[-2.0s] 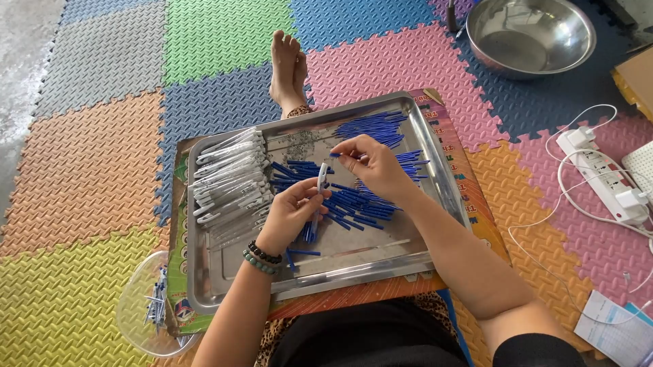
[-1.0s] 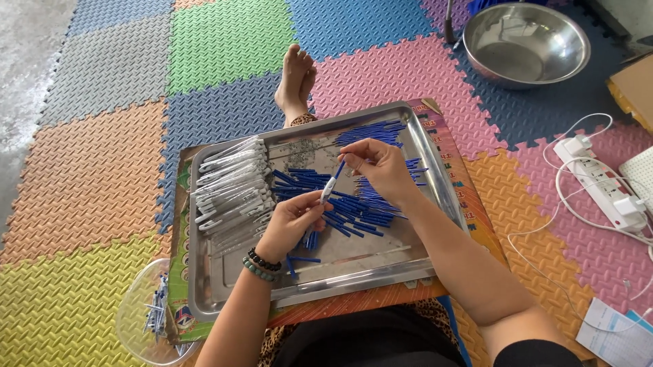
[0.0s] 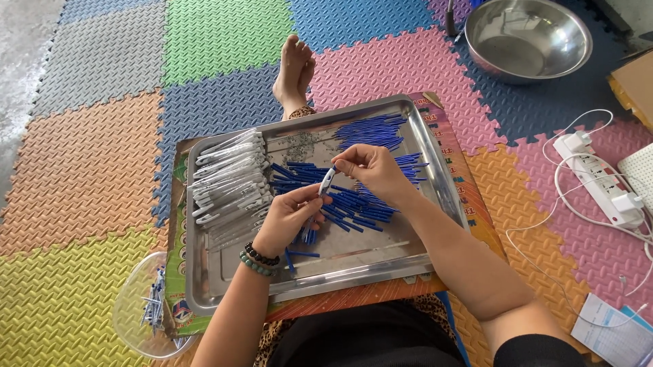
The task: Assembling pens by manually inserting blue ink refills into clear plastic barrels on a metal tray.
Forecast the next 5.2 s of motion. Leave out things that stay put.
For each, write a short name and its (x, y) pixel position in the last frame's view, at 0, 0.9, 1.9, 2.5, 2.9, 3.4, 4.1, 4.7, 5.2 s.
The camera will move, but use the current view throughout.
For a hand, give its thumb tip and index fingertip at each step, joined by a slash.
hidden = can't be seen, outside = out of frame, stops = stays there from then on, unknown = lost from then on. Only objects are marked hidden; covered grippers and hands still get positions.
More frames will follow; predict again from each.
clear pen barrel with white clip: hidden hidden hidden hidden (275, 197) (317, 191) (326, 196) (324, 195) (318, 192)
left hand: (319, 201)/(323, 183) (318, 202)/(322, 184) (144, 255)/(136, 241) (252, 240)/(253, 234) (275, 205)/(276, 188) (321, 189)/(311, 175) (333, 200)/(327, 178) (330, 197)/(325, 175) (320, 187)/(318, 171)
right hand: (337, 164)/(335, 165) (337, 167)/(332, 166) (354, 156)/(351, 153) (345, 162)/(349, 160) (349, 157)/(344, 156) (340, 170)/(340, 165) (335, 162)/(334, 153) (338, 160)/(333, 158) (359, 170)/(362, 167)

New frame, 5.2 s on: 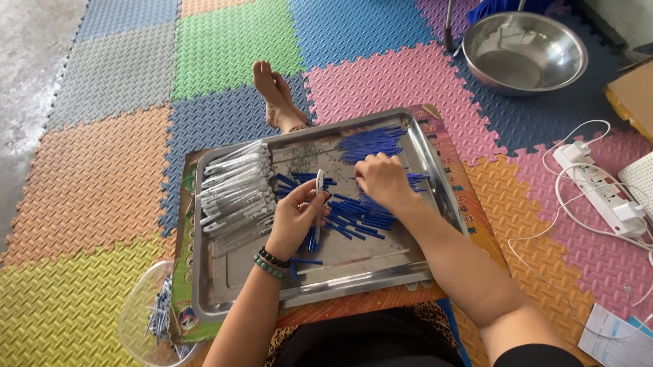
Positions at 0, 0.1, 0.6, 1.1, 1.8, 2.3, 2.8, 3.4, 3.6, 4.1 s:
thin blue ink refill: hidden (352, 178) (353, 163) (340, 172) (336, 180) hidden hidden hidden hidden hidden
left hand: (321, 195)/(319, 180) (320, 195)/(319, 181) (323, 198)/(322, 183) (324, 200)/(322, 186) (329, 205)/(327, 188) (311, 197)/(298, 167) (312, 200)/(301, 171) (312, 202)/(303, 174) (312, 203)/(304, 175) (318, 204)/(308, 176)
right hand: (360, 178)/(362, 175) (358, 177)/(360, 174) (359, 164)/(347, 160) (346, 173)/(338, 168) (341, 174)/(326, 170) (343, 195)/(348, 194) (347, 197)/(347, 192) (343, 189)/(347, 190) (343, 184)/(346, 183) (336, 183)/(338, 173)

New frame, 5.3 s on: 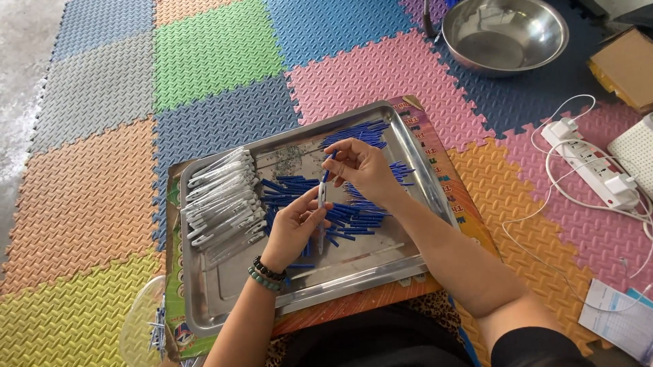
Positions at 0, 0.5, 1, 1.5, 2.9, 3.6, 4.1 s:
left hand: (323, 211)/(320, 185) (320, 209)/(320, 190) (314, 206)/(316, 190) (318, 209)/(317, 192) (314, 211)/(319, 197) stops
right hand: (328, 165)/(326, 151) (327, 168)/(325, 157) (328, 169)/(326, 163) (333, 158)/(331, 157) (333, 166)/(329, 163) stops

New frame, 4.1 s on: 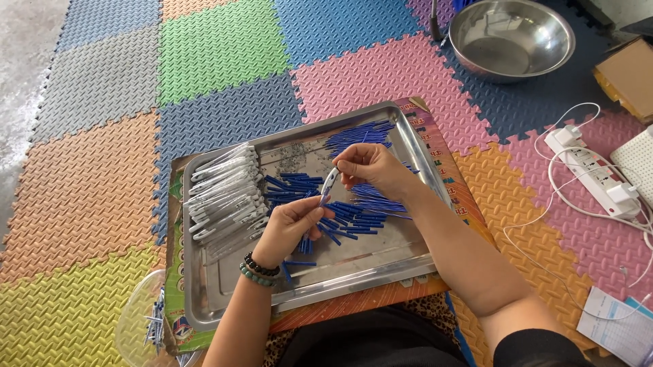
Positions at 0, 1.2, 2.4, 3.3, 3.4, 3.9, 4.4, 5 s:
clear pen barrel with white clip: hidden hidden (259, 233) (311, 207) stops
thin blue ink refill: hidden hidden hidden hidden hidden hidden (362, 160) (333, 168)
left hand: (319, 211)/(324, 196) (257, 201)/(259, 186) (258, 238)/(259, 231) (315, 219)/(311, 193) (315, 219)/(311, 194) (315, 217)/(311, 192) (307, 209)/(304, 189) (309, 213)/(307, 194)
right hand: (338, 164)/(338, 164) (337, 157)/(340, 157) (341, 164)/(337, 164) (323, 177)/(323, 174) (323, 179)/(322, 175) (329, 173)/(320, 169) (360, 147)/(359, 151) (334, 164)/(331, 163)

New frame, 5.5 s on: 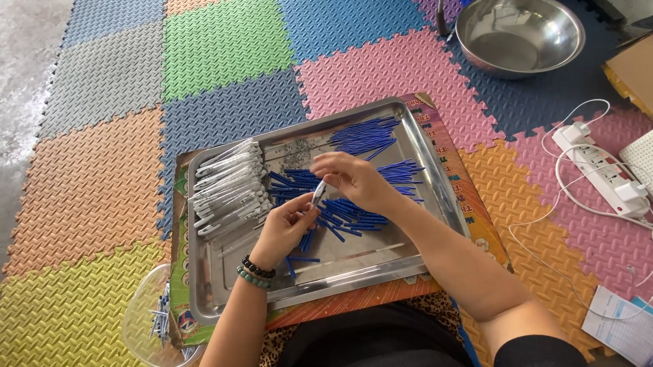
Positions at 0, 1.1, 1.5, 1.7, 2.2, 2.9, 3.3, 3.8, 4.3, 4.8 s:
right hand: (322, 178)/(311, 172) (331, 180)/(326, 177) (331, 186)/(325, 182) (329, 186)/(325, 173) (329, 170)/(325, 159) (328, 172)/(325, 170) (326, 178)/(323, 180) (326, 182)/(323, 183) (325, 175)/(321, 176) (325, 176)/(325, 182)

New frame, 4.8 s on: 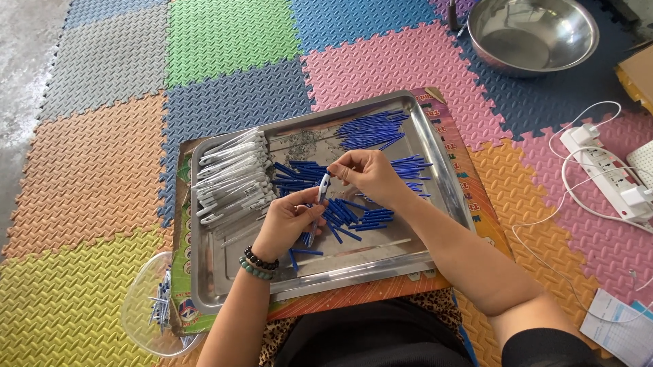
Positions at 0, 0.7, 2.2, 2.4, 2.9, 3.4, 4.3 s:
clear pen barrel with white clip: hidden hidden (255, 228) (254, 232) (322, 191) (323, 197) (315, 194)
left hand: (321, 208)/(320, 189) (322, 206)/(322, 189) (171, 240)/(162, 230) (253, 242)/(251, 224) (321, 199)/(326, 186) (322, 205)/(326, 190) (316, 200)/(322, 185)
right hand: (332, 168)/(332, 175) (332, 170)/(329, 170) (339, 188)/(343, 187) (342, 178)/(333, 173) (342, 158)/(341, 141) (337, 170)/(337, 160) (377, 161)/(372, 156)

